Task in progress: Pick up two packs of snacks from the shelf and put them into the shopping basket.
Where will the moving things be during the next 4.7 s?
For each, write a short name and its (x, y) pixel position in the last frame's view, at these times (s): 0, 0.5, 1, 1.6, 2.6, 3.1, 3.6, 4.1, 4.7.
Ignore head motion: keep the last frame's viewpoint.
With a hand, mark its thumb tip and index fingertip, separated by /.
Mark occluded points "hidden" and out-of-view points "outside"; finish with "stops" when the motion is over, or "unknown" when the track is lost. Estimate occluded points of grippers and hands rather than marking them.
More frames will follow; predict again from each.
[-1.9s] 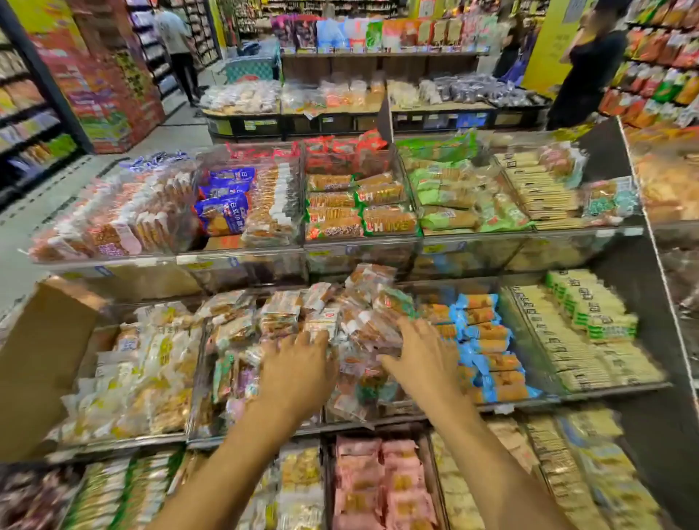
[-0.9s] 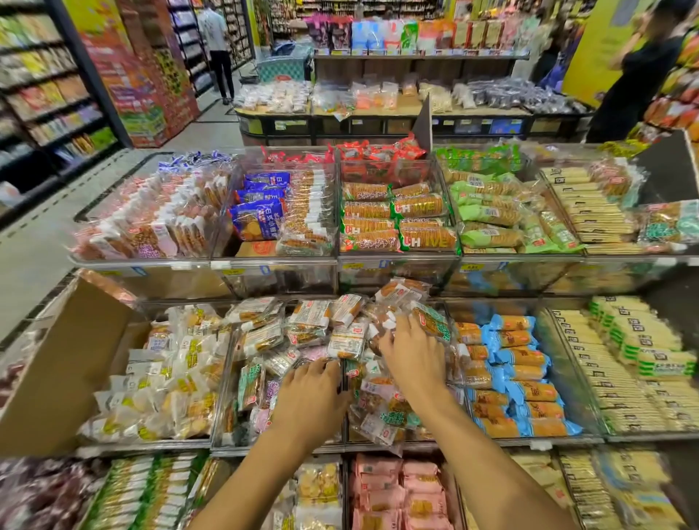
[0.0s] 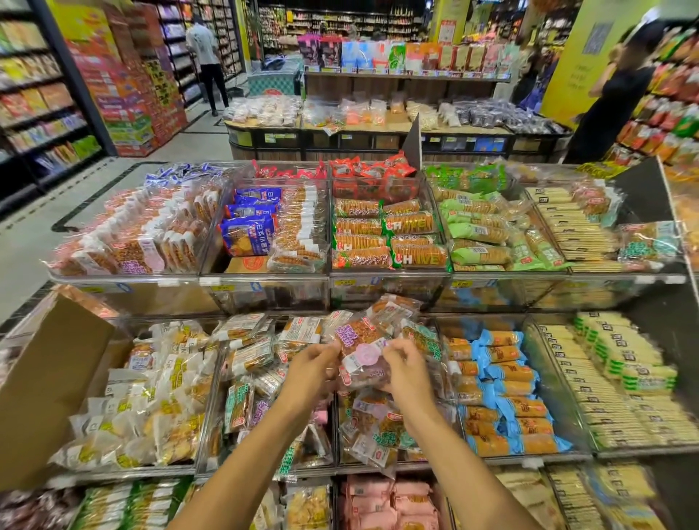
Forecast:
purple-label clear snack pack: (363, 352) (330, 368) (306, 387) (287, 406) (307, 407) (283, 410) (275, 409) (164, 493) outside
purple-label clear snack pack: hidden hidden (385, 370) (400, 357) (370, 413) (361, 375) (352, 377) (253, 432) outside
left hand: (340, 337)/(344, 352) (340, 347)/(309, 343) (306, 372)/(300, 376) (287, 395)/(289, 403) (318, 393)/(292, 388) (291, 405)/(285, 401) (284, 402)/(277, 406) (167, 492)/(175, 498) outside
right hand: (386, 347)/(381, 348) (357, 367)/(360, 363) (369, 384)/(384, 357) (403, 367)/(409, 341) (368, 414)/(370, 383) (364, 371)/(370, 351) (360, 363)/(351, 367) (250, 427)/(252, 421) outside

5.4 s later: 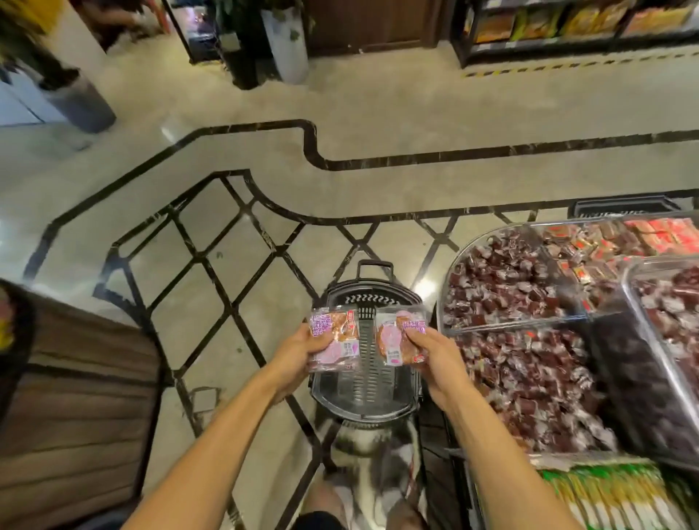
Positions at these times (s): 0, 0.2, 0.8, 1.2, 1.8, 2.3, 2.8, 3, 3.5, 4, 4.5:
purple-label clear snack pack: (334, 339) (333, 333) (352, 369) (355, 380) (354, 386) (352, 383) (352, 383) (352, 383) hidden hidden hidden
purple-label clear snack pack: (400, 337) (391, 338) (381, 373) (375, 384) (373, 394) (372, 388) (372, 388) (372, 388) hidden hidden hidden
left hand: (334, 337)/(333, 325) (331, 335)/(331, 326) (349, 371)/(350, 367) (355, 379)/(348, 375) (346, 384)/(341, 382) (350, 370)/(347, 369) (338, 275)/(334, 265) (351, 224)/(342, 213) (601, 164)/(579, 129) unknown
right hand: (405, 334)/(398, 333) (392, 330)/(388, 342) (383, 372)/(383, 374) (376, 382)/(380, 381) (377, 391)/(387, 389) (372, 372)/(382, 369) (360, 279)/(375, 265) (376, 226)/(399, 215) (629, 190)/outside unknown

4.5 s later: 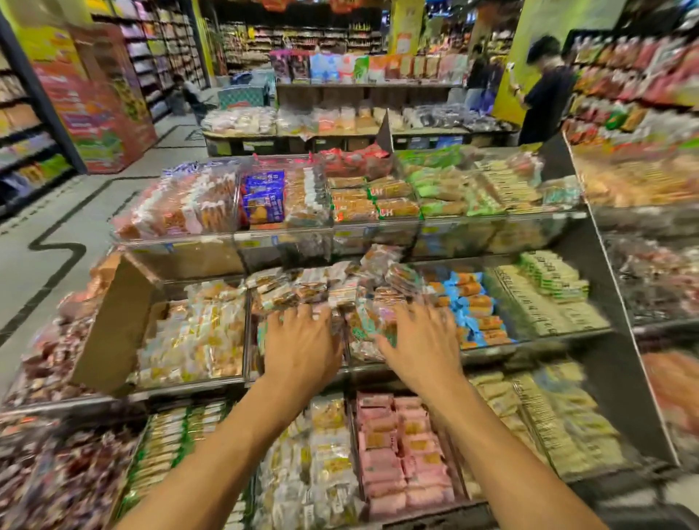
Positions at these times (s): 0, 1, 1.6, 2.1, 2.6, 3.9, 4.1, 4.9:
green-label clear snack pack: hidden hidden hidden (308, 343) (275, 327) (287, 322) (288, 322) (334, 320)
green-label clear snack pack: hidden (365, 313) (365, 313) (365, 313) (361, 315) (368, 306) (368, 306) (386, 308)
left hand: (340, 333)/(323, 315) (362, 322)/(351, 314) (338, 339)/(330, 327) (319, 356)/(292, 346) (275, 329)/(271, 335) (294, 326)/(274, 332) (297, 325)/(280, 338) (341, 318)/(332, 331)
right hand: (375, 334)/(394, 309) (405, 333)/(397, 311) (366, 319)/(372, 311) (362, 319)/(367, 307) (362, 323)/(373, 308) (370, 302)/(380, 297) (371, 299)/(385, 296) (395, 307)/(404, 311)

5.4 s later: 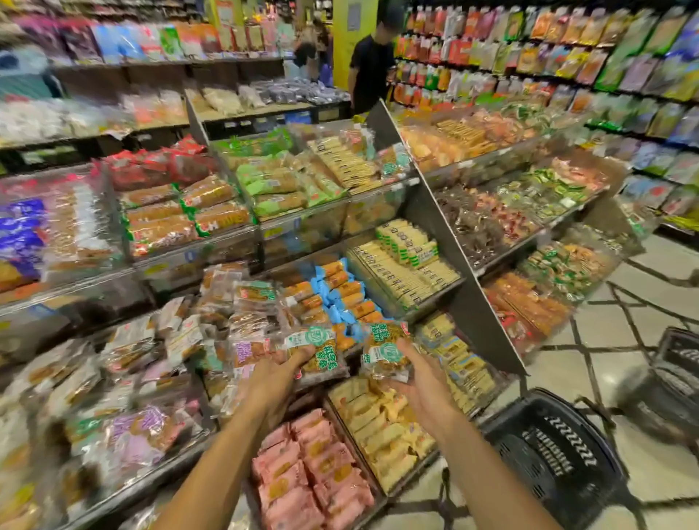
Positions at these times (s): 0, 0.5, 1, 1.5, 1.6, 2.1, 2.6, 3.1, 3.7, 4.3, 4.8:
green-label clear snack pack: (312, 352) (490, 358) (587, 356) (615, 378) (602, 394) (532, 448) (495, 474) (485, 481) (477, 483) (481, 487) (483, 481)
green-label clear snack pack: (384, 349) (565, 382) (649, 394) (669, 430) (659, 438) (579, 480) (519, 500) (501, 506) (500, 504) (498, 506) (504, 499)
left hand: (317, 346)/(309, 360) (504, 360)/(485, 371) (603, 345)/(566, 343) (638, 377)/(603, 377) (605, 395)/(592, 391) (534, 450)/(531, 443) (497, 474)/(491, 469) (485, 479)/(484, 475) (478, 480)/(474, 476) (482, 485)/(473, 477) (504, 469)/(488, 463)
right hand: (393, 340)/(400, 340) (580, 377)/(569, 377) (663, 392)/(648, 392) (683, 426)/(670, 432) (672, 435)/(658, 442) (588, 470)/(577, 491) (525, 501)/(528, 514) (507, 504)/(510, 517) (504, 503)/(509, 511) (506, 515)/(510, 520) (518, 480)/(528, 499)

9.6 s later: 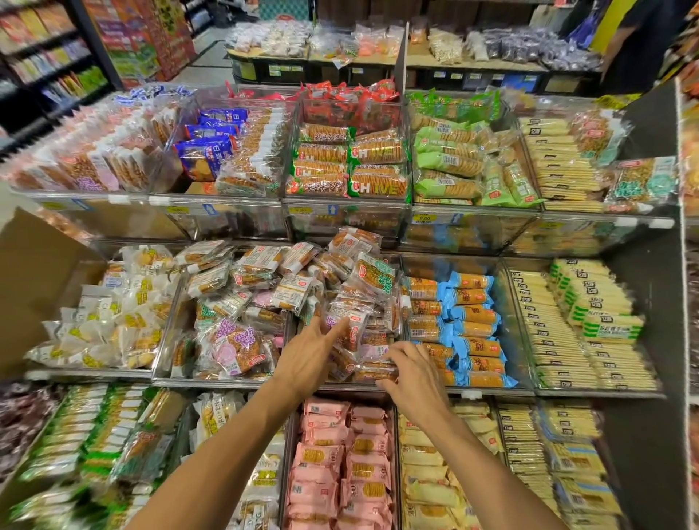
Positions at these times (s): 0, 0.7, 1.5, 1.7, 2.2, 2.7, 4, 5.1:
purple-label clear snack pack: (344, 337) (342, 344) (276, 373) (232, 407) outside outside outside outside
purple-label clear snack pack: (377, 358) (393, 350) (357, 354) (321, 372) (147, 456) outside outside outside
left hand: (323, 358)/(347, 314) (342, 365)/(336, 333) (279, 368)/(277, 370) (231, 402)/(235, 408) outside outside outside outside
right hand: (376, 379)/(384, 355) (400, 354)/(409, 344) (365, 351)/(370, 337) (324, 370)/(329, 359) (138, 466)/(156, 451) outside outside outside

